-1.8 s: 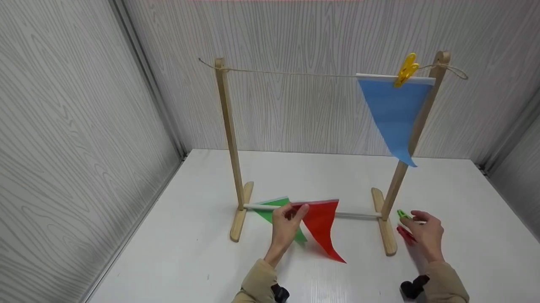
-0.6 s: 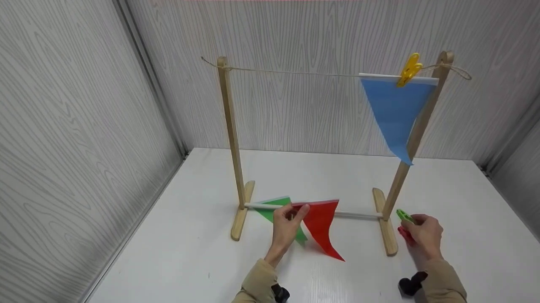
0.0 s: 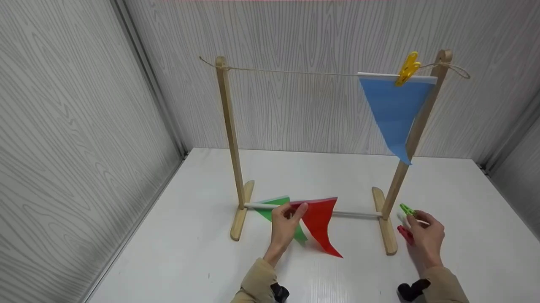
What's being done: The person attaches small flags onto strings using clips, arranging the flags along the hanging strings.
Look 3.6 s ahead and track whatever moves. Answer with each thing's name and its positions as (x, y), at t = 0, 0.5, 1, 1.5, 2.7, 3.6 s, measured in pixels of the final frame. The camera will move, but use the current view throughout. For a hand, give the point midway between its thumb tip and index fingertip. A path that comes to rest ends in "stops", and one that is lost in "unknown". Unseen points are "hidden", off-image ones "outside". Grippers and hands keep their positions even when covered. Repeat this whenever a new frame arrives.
red triangular flag: (318, 218) (317, 213) (316, 205) (317, 198) (314, 176) (308, 156)
green clothespin: (408, 210) (410, 205) (409, 198) (407, 187) (395, 152) (359, 93)
left hand: (304, 201) (303, 197) (303, 190) (302, 182) (295, 153) (290, 128)
right hand: (408, 209) (412, 198) (413, 192) (412, 183) (401, 148) (363, 85)

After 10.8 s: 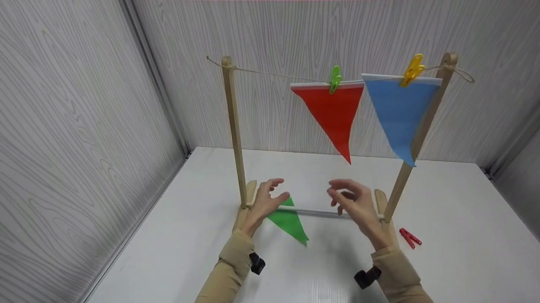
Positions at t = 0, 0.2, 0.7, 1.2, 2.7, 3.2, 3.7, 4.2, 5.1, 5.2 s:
green triangular flag: (286, 216) (286, 216) (286, 216) (287, 216) (289, 224) (290, 227) (288, 229) (288, 229) (291, 219) (291, 218)
left hand: (283, 184) (282, 201) (288, 221) (289, 223) (280, 220) (269, 218) (261, 218) (263, 216) (269, 202) (270, 200)
right hand: (325, 184) (315, 208) (304, 225) (301, 226) (306, 237) (310, 238) stops

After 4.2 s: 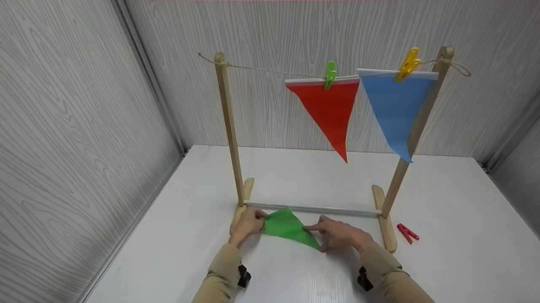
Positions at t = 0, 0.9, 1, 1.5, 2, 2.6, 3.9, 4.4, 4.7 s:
green triangular flag: (286, 226) (289, 216) (289, 216) (290, 209) (290, 208) stops
left hand: (261, 214) (266, 199) (267, 198) (265, 191) stops
right hand: (309, 235) (309, 235) (309, 235) (314, 227) (337, 215) (392, 205) (406, 226) (405, 229) (406, 231)

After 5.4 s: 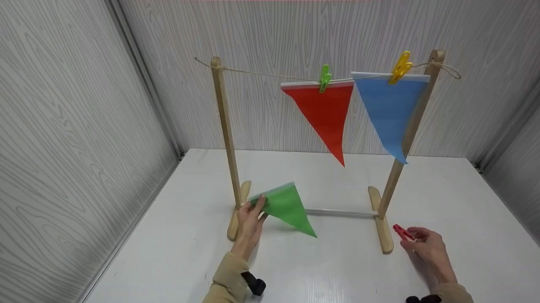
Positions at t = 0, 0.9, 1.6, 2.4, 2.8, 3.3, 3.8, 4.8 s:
green triangular flag: (286, 206) (286, 207) (286, 207) (284, 204) (281, 198) (271, 186) (263, 170) (248, 135)
red clothespin: (403, 232) (403, 232) (404, 228) (405, 213) (405, 208) (402, 200) (387, 188) (347, 125)
left hand: (262, 192) (262, 193) (261, 193) (259, 190) (255, 185) (245, 175) (233, 156) (221, 114)
right hand: (402, 232) (403, 231) (404, 226) (404, 208) (413, 201) (410, 195) (394, 184) (356, 116)

